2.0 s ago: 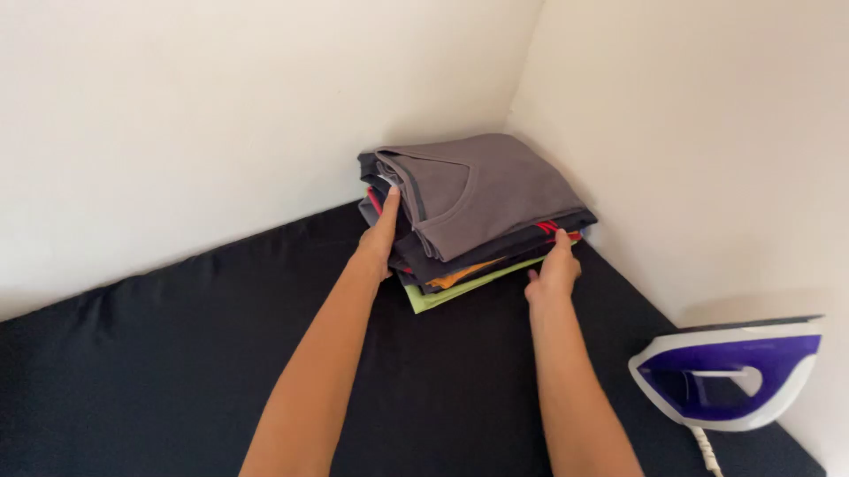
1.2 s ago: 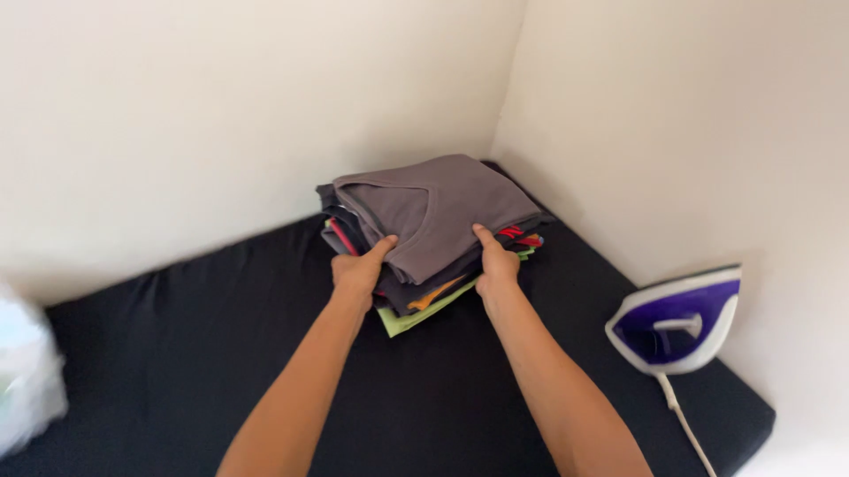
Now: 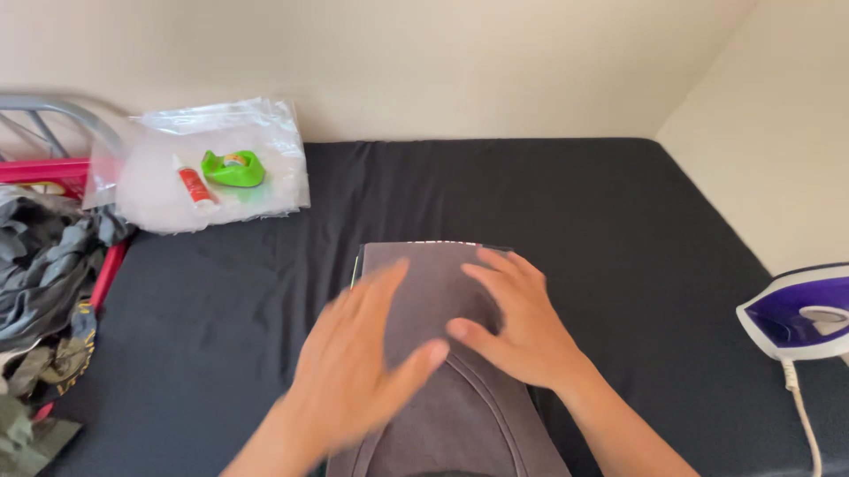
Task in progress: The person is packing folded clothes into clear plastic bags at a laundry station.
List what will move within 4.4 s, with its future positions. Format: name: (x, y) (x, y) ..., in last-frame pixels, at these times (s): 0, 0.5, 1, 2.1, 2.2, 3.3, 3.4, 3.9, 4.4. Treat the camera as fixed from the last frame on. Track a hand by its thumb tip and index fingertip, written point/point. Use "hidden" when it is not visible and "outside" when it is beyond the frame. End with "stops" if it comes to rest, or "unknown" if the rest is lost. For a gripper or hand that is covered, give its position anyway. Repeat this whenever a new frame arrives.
stack of folded shirts: (435, 360) (434, 313) (441, 330) (446, 326) (446, 328) (427, 285) stops
left hand: (434, 361)/(398, 288) (444, 317)/(405, 254) (361, 288)/(341, 318) (368, 292)/(348, 298) (360, 292)/(346, 295) (398, 337)/(361, 261) (396, 347)/(369, 275) (290, 225)/(263, 214) (295, 230)/(267, 211)
right hand: (460, 329)/(479, 266) (441, 319)/(465, 259) (516, 278)/(521, 307) (502, 275)/(510, 265) (503, 275)/(511, 265) (451, 315)/(465, 248) (448, 331)/(453, 263) (323, 152)/(322, 122) (262, 82)/(266, 76)

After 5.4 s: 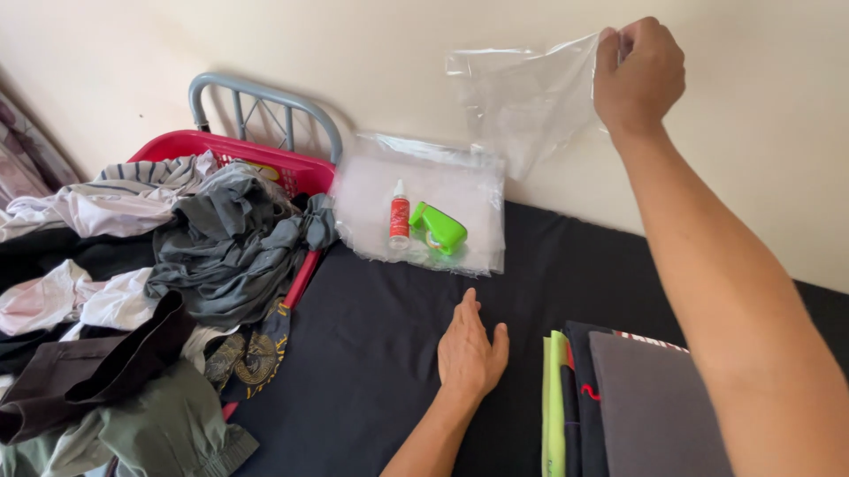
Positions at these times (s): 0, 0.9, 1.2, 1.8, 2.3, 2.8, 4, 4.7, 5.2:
green tape dispenser: (439, 228) (439, 228) (439, 228) (439, 228) (439, 228) (439, 228) (439, 228) (609, 242) outside
clear plastic bag: (528, 106) (758, 399) (710, 318) (710, 274) outside outside (386, 392) (402, 384) (402, 384)
left hand: (501, 327)/(470, 290) outside/(751, 421) (708, 218)/(697, 219) (499, 201)/(486, 179) (534, 400)/(532, 388) (553, 406)/(563, 366) (298, 315)/(301, 314) (341, 310)/(318, 286) (405, 233)/(377, 219)
right hand: (611, 36)/(621, 48) outside outside outside outside outside/(752, 450) (446, 253)/(457, 217) (628, 246)/(632, 238) outside

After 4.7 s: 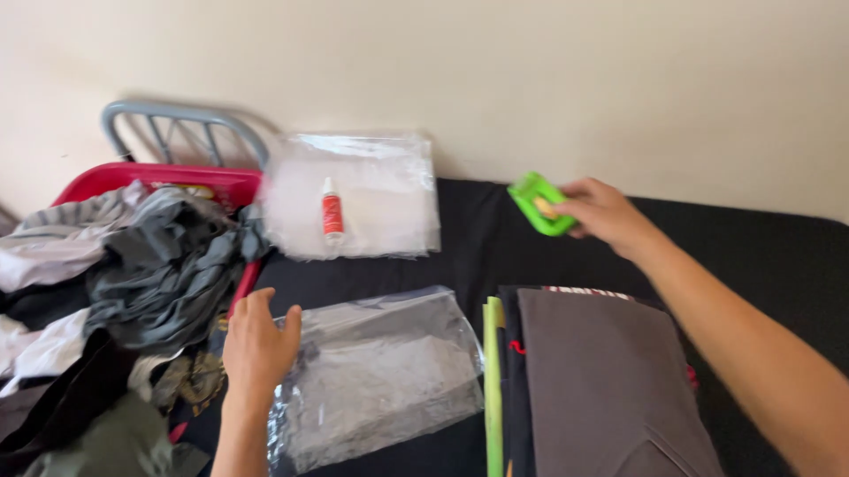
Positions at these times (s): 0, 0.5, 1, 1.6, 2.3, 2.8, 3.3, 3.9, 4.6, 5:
green tape dispenser: (541, 204) (820, 409) (806, 392) stops
small spray bottle with red label: (332, 215) (330, 217) (383, 201) outside outside outside outside outside hidden hidden
clear plastic bag: hidden hidden hidden hidden (359, 200) (359, 206) (393, 127) (298, 264) (354, 350) (352, 350)
left hand: (297, 308)/(271, 289) (354, 225)/(324, 216) (402, 218)/(382, 195) (762, 387)/(770, 298) (403, 259)/(386, 238) (380, 197)/(379, 199) outside (357, 123)/(374, 112) (450, 388)/(431, 360) (417, 378)/(385, 332)
right hand: (556, 206)/(561, 198) outside/(848, 419) (830, 365)/(843, 337) outside unknown

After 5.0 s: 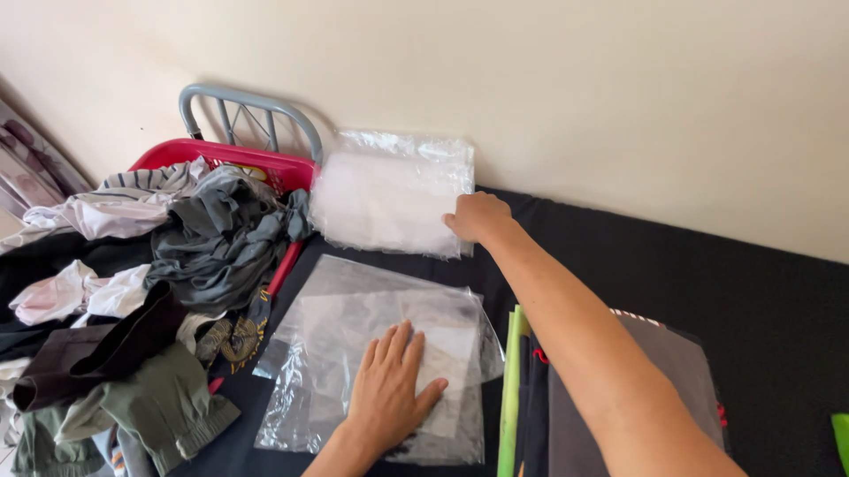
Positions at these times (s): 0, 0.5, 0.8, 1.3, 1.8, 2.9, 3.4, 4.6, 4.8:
clear plastic bag: (395, 193) (392, 196) (396, 193) (419, 160) (380, 280) (378, 342) (373, 335) (394, 361) (394, 361)
left hand: (443, 383)/(416, 334) (438, 388)/(412, 339) (439, 389)/(412, 341) (434, 380)/(407, 328) (259, 253)/(333, 242) (297, 296)/(289, 270) (233, 300)/(212, 264) (333, 299)/(315, 281) (335, 298)/(315, 279)
right hand: (443, 220)/(462, 215) (456, 216)/(474, 194) (468, 190)/(470, 191) (498, 72)/(493, 86) (515, 240)/(515, 233) (474, 320)/(460, 296) (512, 281)/(504, 285) (444, 211)/(458, 192) (449, 197)/(460, 182)

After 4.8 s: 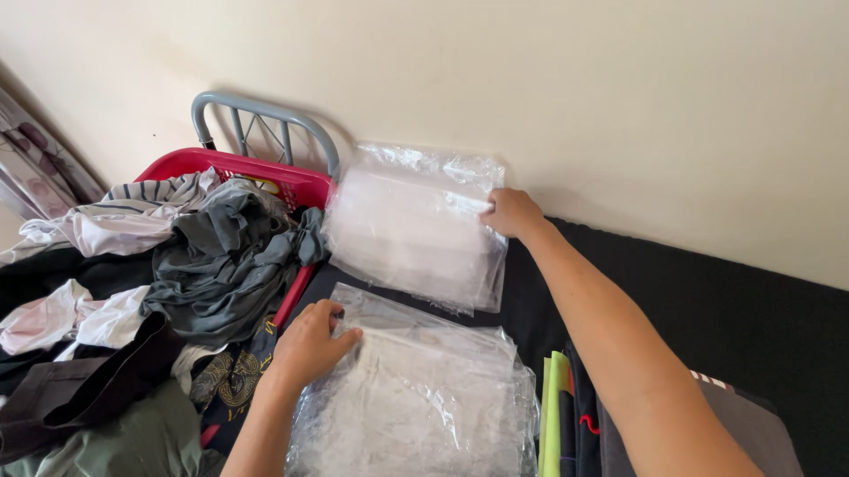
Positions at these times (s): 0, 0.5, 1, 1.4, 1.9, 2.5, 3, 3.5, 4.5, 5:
clear plastic bag: (417, 225) (423, 219) (446, 215) (468, 233) (484, 267) (489, 360) (478, 415) (458, 459) hidden hidden
clear plastic bag: hidden hidden (436, 209) (452, 225) (381, 213) (274, 264) (215, 210) (364, 219) (416, 417) (416, 417)
left hand: (358, 333)/(336, 310) (358, 330)/(336, 307) (347, 321)/(333, 300) (352, 292)/(355, 281) (335, 277)/(348, 265) (251, 271)/(238, 247) (180, 277)/(134, 239) (331, 287)/(305, 232) (445, 368)/(418, 342) (427, 331)/(395, 291)
right hand: (480, 222)/(492, 206) (481, 191)/(493, 186) (483, 185)/(488, 185) (506, 157)/(500, 166) (566, 262)/(542, 266) (565, 320)/(554, 312) (537, 356)/(524, 354) (480, 293)/(478, 274) (490, 180)/(520, 172) (479, 161)/(481, 161)

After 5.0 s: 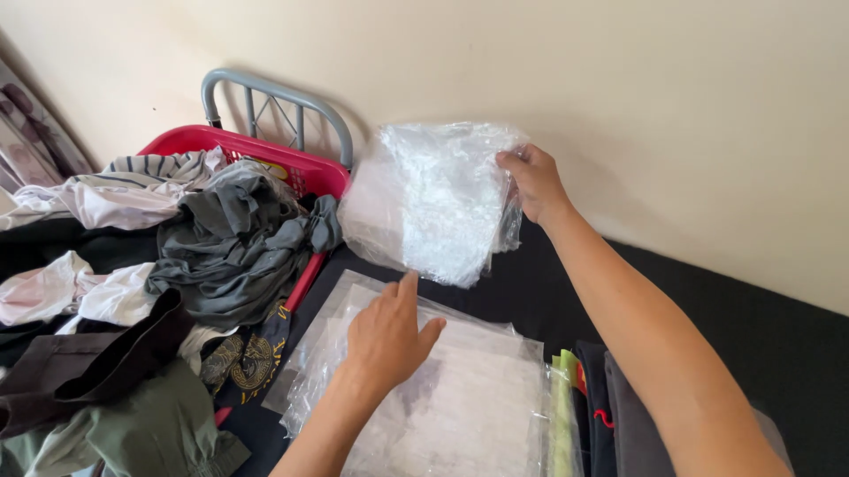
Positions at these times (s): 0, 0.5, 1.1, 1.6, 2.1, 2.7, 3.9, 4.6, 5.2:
clear plastic bag: (431, 201) (431, 220) (403, 288) (416, 287) (395, 268) (429, 295) (435, 285) (432, 213) (522, 266)
crinkled clear plastic bag: (451, 199) (490, 227) (700, 196) outside outside outside stops
left hand: (441, 323)/(410, 281) (362, 268)/(366, 244) (320, 263)/(329, 231) (351, 293)/(354, 269) (325, 289)/(331, 263) (363, 291)/(370, 272) (333, 239)/(338, 246) (451, 113)/(459, 111) (527, 219)/(555, 212)
right hand: (498, 156)/(499, 155) (513, 186)/(526, 176) (738, 144)/(744, 158) outside outside outside (512, 260)/(470, 247) (481, 304)/(487, 314) (579, 353)/(546, 304)

